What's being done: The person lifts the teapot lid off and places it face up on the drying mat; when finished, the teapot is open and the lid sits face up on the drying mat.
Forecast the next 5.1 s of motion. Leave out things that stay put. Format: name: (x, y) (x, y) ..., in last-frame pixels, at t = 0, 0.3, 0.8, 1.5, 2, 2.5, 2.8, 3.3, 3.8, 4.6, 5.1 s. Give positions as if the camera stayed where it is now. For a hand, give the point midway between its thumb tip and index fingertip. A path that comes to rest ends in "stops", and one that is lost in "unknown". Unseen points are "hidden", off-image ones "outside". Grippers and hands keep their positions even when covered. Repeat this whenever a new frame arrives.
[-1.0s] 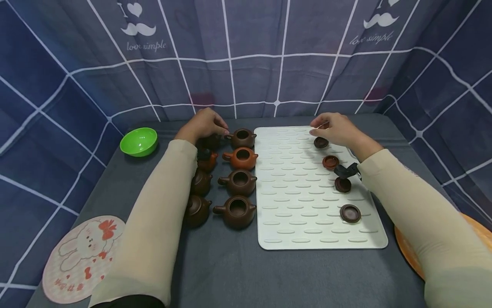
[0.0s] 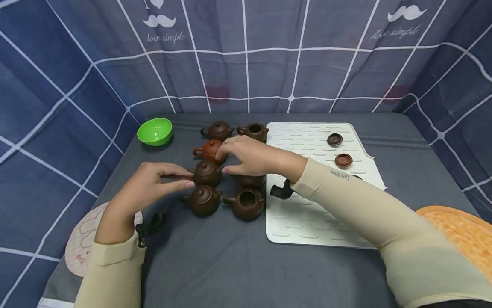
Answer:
dark brown teapot lid: (202, 195) (202, 195) (201, 196) (201, 196) (201, 197) (226, 180) (251, 171) (289, 165) (298, 189) (295, 204) (294, 210)
left hand: (190, 181) (182, 195) (184, 199) stops
right hand: (217, 166) (195, 191) (197, 199) (193, 200) (193, 200) (218, 181) (249, 171) (283, 168) (295, 195) (291, 212) (290, 219)

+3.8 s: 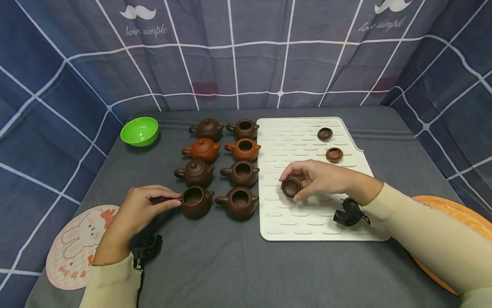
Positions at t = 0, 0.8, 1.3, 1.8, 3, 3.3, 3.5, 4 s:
dark brown teapot lid: (291, 187) (289, 201) (288, 208) stops
left hand: (177, 200) (177, 201) (176, 201) (177, 201) (173, 180) (174, 166) (174, 167) (176, 171)
right hand: (288, 193) (285, 210) (284, 217) (288, 209) (244, 169) (214, 163) (198, 165) (185, 166)

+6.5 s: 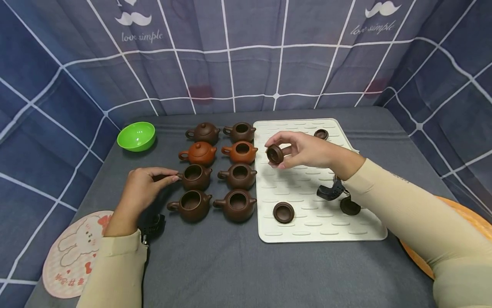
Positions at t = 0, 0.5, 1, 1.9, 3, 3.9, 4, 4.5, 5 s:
dark brown teapot lid: (274, 155) (289, 178) (282, 183) stops
left hand: (174, 175) (174, 176) (173, 176) (174, 176) (175, 160) (181, 152) stops
right hand: (271, 158) (287, 183) (280, 190) (282, 182) (251, 156) (190, 146) (190, 147) (191, 150) (189, 144)

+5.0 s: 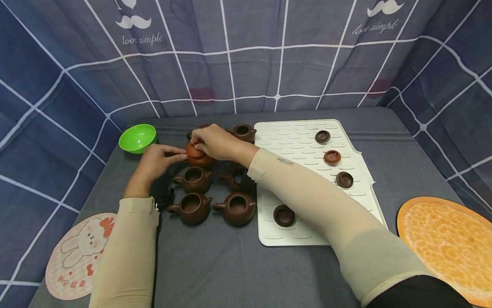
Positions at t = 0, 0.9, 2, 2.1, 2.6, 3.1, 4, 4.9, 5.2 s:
orange-red teapot lid: (196, 150) (230, 122) (282, 139) (281, 145) (277, 160) (277, 162) (280, 164) stops
left hand: (182, 154) (183, 154) (183, 154) (183, 154) (183, 154) (182, 154) (183, 153) (185, 132) (185, 133)
right hand: (189, 146) (226, 111) (277, 142) (277, 147) (272, 164) (273, 163) (268, 147) (209, 121) (197, 124)

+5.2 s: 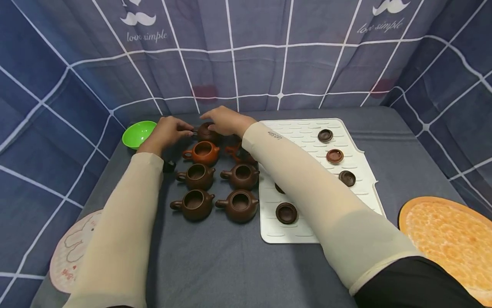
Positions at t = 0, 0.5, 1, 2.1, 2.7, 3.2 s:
dark brown teapot lid: (208, 127) (206, 128) (203, 119) (265, 113) (279, 122) (279, 132)
right hand: (200, 122) (200, 125) (200, 115) (265, 115) (277, 119) (274, 125)

